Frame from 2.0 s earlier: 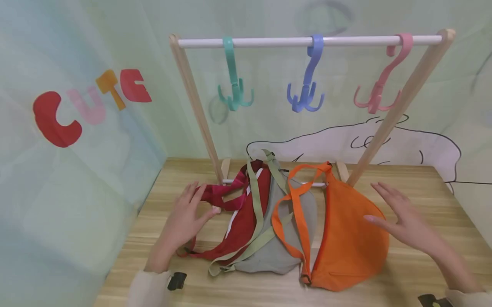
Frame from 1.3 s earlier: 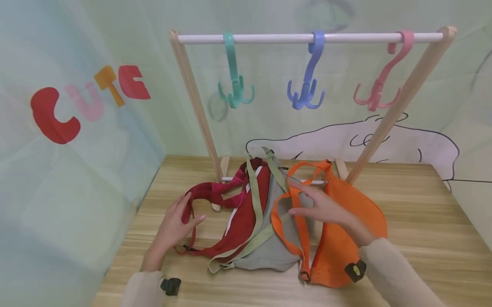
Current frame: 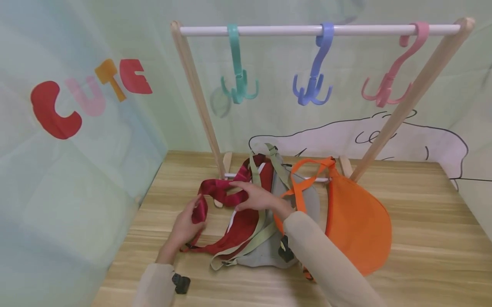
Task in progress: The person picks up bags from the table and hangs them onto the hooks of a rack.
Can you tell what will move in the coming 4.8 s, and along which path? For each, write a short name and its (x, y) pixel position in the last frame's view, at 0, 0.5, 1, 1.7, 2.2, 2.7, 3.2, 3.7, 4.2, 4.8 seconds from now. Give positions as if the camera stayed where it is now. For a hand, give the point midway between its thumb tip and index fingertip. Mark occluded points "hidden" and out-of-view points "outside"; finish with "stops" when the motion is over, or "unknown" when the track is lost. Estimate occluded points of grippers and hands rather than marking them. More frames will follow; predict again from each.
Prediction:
left hand: (195, 207) (207, 216) (211, 226) (214, 228) (218, 227) (207, 224) (204, 218) (201, 213) (198, 193) (209, 191)
right hand: (224, 195) (222, 198) (222, 208) (229, 207) (226, 212) (231, 212) (233, 210) (233, 206) (234, 191) (249, 186)

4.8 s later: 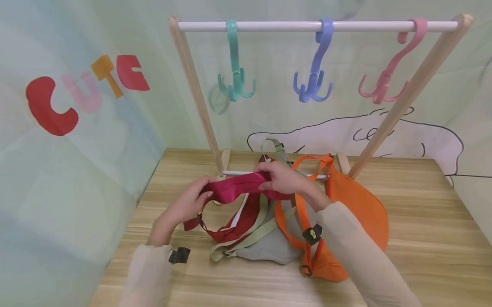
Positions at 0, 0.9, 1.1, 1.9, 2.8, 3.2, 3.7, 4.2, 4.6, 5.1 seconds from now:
red waist bag with white zipper: (244, 215) (245, 213) (246, 210) (246, 205) (244, 207) (244, 207) (244, 207) (244, 205) (247, 203) (248, 200)
left hand: (208, 188) (215, 184) (212, 178) (206, 165) (203, 176) (204, 180) (209, 185) (214, 185) (208, 172) (205, 161)
right hand: (247, 183) (251, 176) (254, 172) (258, 168) (259, 185) (260, 189) (261, 177) (260, 169) (260, 157) (259, 143)

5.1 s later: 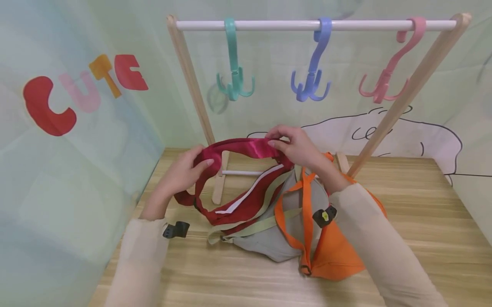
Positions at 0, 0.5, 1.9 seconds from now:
red waist bag with white zipper: (248, 200) (246, 197) (236, 178)
left hand: (203, 160) (200, 145) (197, 101)
right hand: (258, 143) (258, 125) (262, 79)

